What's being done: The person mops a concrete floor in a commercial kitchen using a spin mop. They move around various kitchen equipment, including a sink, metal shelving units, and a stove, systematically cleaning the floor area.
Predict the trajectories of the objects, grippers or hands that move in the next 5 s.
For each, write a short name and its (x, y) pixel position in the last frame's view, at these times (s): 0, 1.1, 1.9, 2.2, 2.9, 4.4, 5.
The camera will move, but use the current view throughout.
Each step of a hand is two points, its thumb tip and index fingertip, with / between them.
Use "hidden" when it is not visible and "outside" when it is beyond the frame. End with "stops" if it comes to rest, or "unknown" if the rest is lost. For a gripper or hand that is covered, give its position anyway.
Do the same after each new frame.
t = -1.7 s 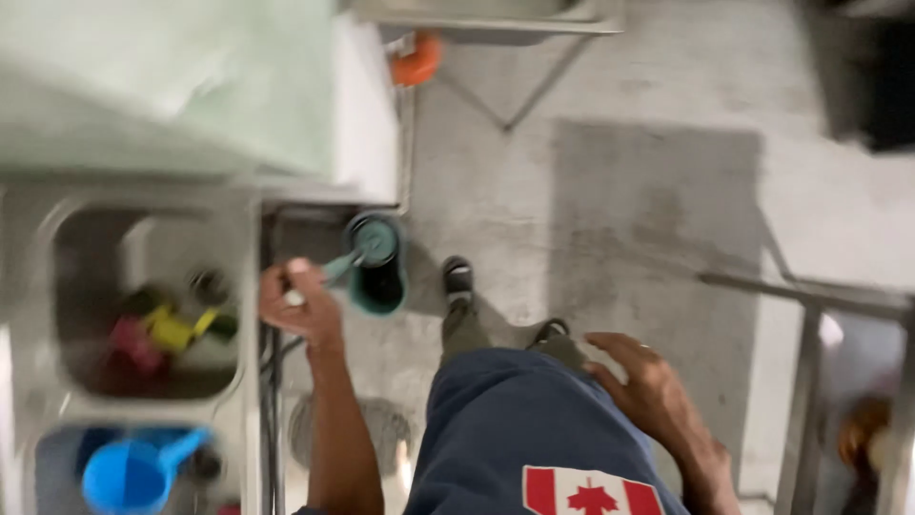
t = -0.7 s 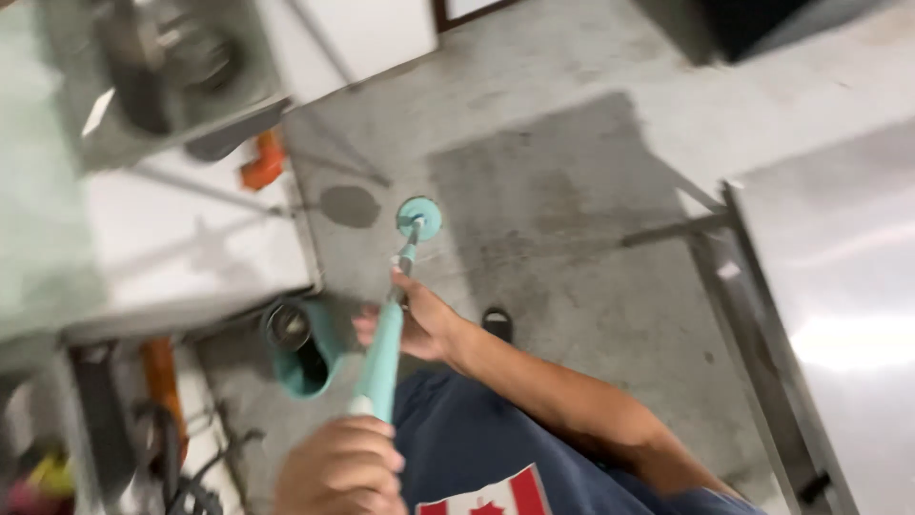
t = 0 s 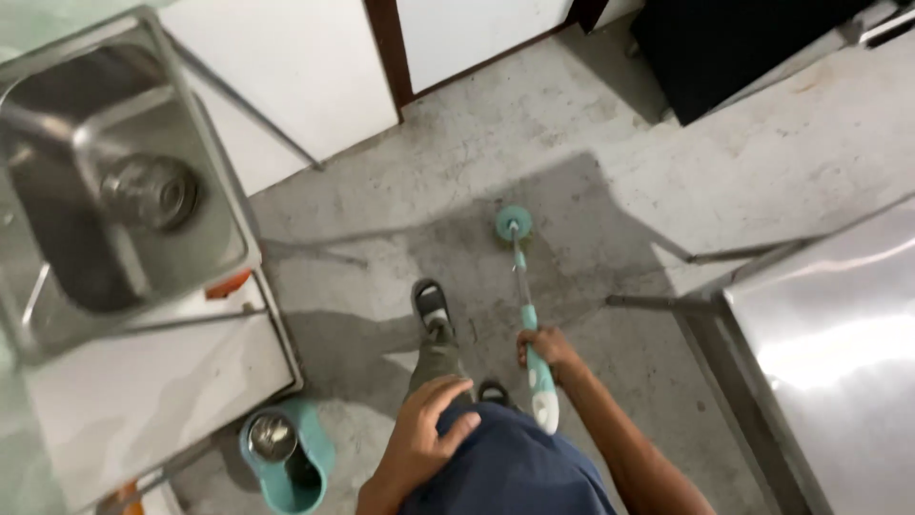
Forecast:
teal spin mop: (525, 298) (522, 139) (645, 110) (618, 140) (472, 216) (500, 147) (529, 239)
left hand: (478, 409)/(478, 379) (527, 187)/(519, 186) (646, 154)/(621, 145) (618, 210)/(615, 192) (499, 237)/(477, 239) (421, 273)/(421, 278) (443, 258)/(445, 263)
right hand: (519, 337)/(522, 340) (563, 184)/(559, 167) (661, 159)/(667, 157) (646, 189)/(650, 176) (554, 251)/(546, 249) (553, 151)/(559, 158) (619, 343)/(609, 305)

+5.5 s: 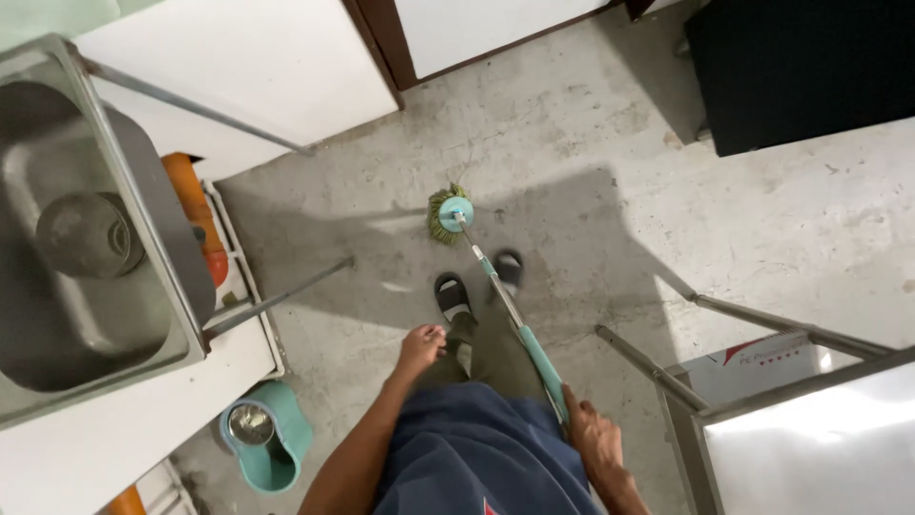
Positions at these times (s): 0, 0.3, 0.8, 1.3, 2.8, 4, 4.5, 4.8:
teal spin mop: (510, 306) (518, 308) (528, 310) (488, 337) (650, 174) (420, 261) (414, 230) (573, 227)
left hand: (445, 332)/(446, 332) (518, 357)/(516, 358) (565, 364)/(558, 369) (521, 418)/(503, 394) (653, 235)/(629, 225) (456, 295)/(442, 296) (454, 280)/(447, 269) (598, 292)/(579, 279)
right hand: (568, 428)/(569, 386) (578, 440)/(577, 401) (569, 419)/(581, 389) (520, 474)/(526, 440) (650, 280)/(670, 257) (491, 348)/(486, 313) (484, 325)/(482, 289) (597, 354)/(612, 333)

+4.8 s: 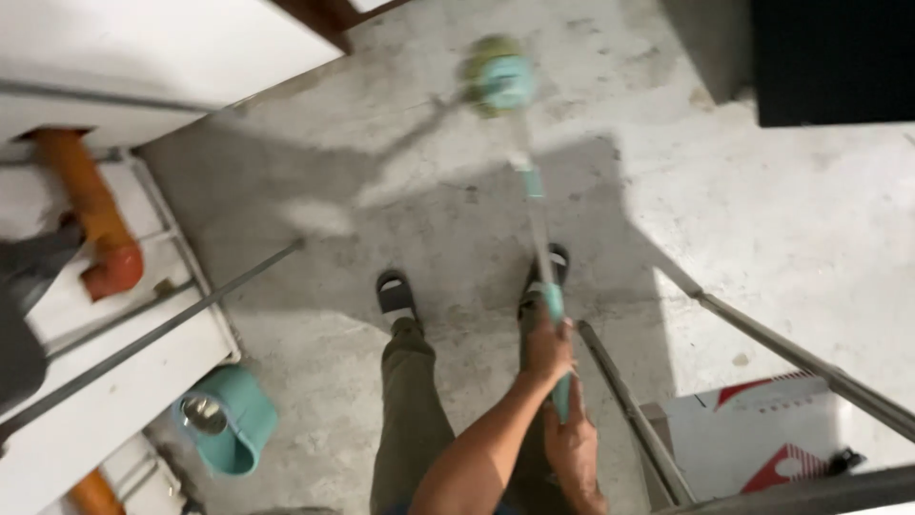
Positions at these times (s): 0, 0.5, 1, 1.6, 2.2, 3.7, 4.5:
teal spin mop: (540, 236) (571, 273) (349, 319) (592, 343) (473, 357) (443, 401) (539, 454)
left hand: (565, 317)/(546, 297) (566, 352)/(556, 344) (417, 371)/(392, 343) (583, 432)/(592, 415) (488, 442)/(486, 434) (456, 488)/(454, 485) outside/(536, 514)
right hand: (549, 406)/(573, 376) (531, 431)/(561, 404) (411, 449)/(414, 413) (551, 486)/(574, 468) (470, 506)/(496, 474) outside outside

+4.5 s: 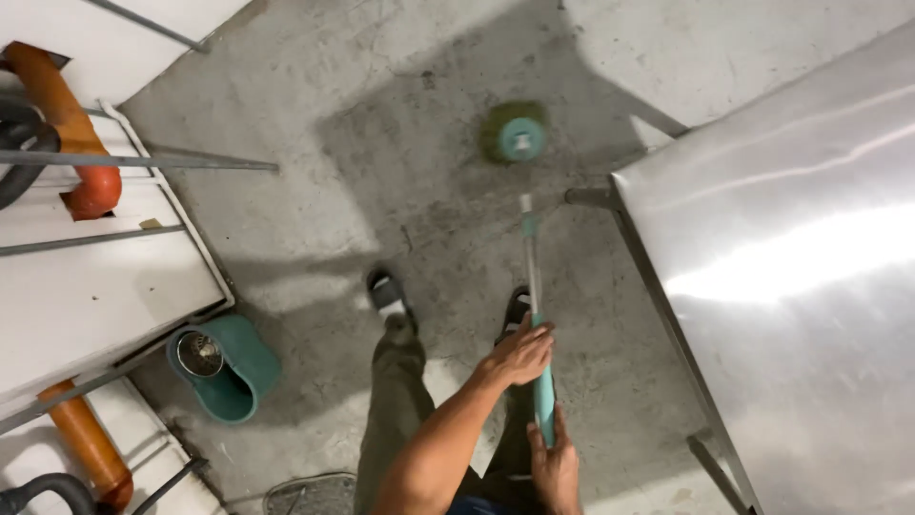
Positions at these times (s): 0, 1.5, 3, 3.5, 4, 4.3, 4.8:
teal spin mop: (535, 279) (191, 210) (180, 274) (328, 403) (399, 357) (382, 287) (213, 133)
left hand: (550, 350)/(545, 350) (266, 445)/(264, 425) (303, 475)/(313, 459) (337, 463)/(327, 426) (414, 458)/(430, 442) (426, 363)/(429, 351) (307, 274)/(285, 240)
right hand: (532, 426)/(557, 404) (249, 285)/(263, 258) (255, 350)/(261, 320) (421, 487)/(424, 445) (448, 482)/(466, 451) (416, 413)/(434, 382) (277, 226)/(294, 201)

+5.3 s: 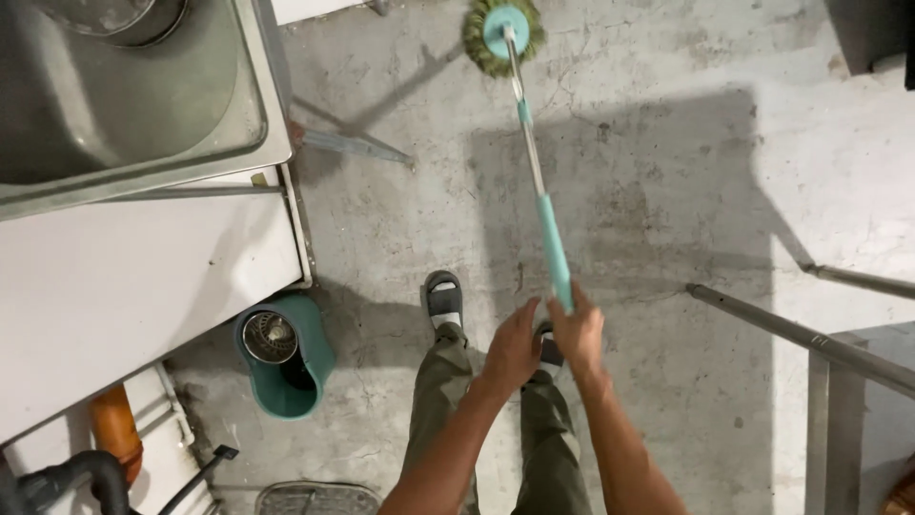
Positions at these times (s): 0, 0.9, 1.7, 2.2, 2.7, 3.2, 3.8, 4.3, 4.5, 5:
teal spin mop: (533, 160) (409, 130) (404, 132) (633, 228) (482, 218) (586, 273) (513, 242) (468, 305) (451, 329) (399, 361)
left hand: (537, 333)/(536, 294) (463, 266)/(453, 222) (462, 388)/(456, 351) (476, 410)/(475, 379) (479, 447)/(479, 412) (458, 448)/(455, 415) (482, 450)/(482, 417) (494, 427)/(489, 409) (493, 409)/(483, 386) (459, 417)/(427, 398)
right hand: (551, 297)/(572, 282) (479, 242)/(491, 213) (508, 198)/(509, 174) (682, 375)/(703, 360) (582, 330)/(589, 297) (678, 422)/(697, 389) (614, 367)/(627, 335) unknown

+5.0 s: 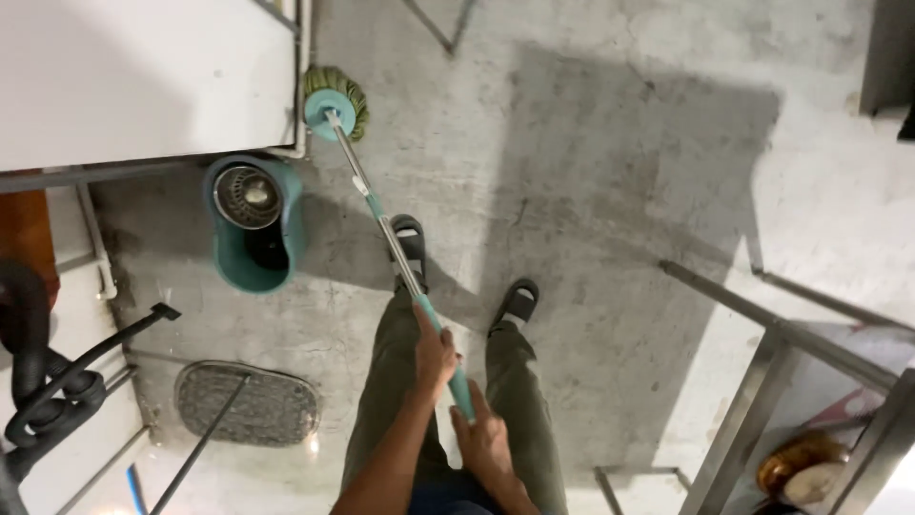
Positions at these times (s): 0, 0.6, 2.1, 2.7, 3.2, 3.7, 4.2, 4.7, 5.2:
teal spin mop: (400, 259) (642, 361) (618, 447) (389, 446) (457, 481) outside (415, 507) outside outside
left hand: (446, 328)/(416, 304) (631, 434)/(625, 392) (604, 509)/(605, 476) (406, 493)/(415, 479) outside/(460, 492) outside outside outside outside
right hand: (454, 409)/(471, 380) (608, 487)/(615, 483) outside outside outside outside outside outside outside

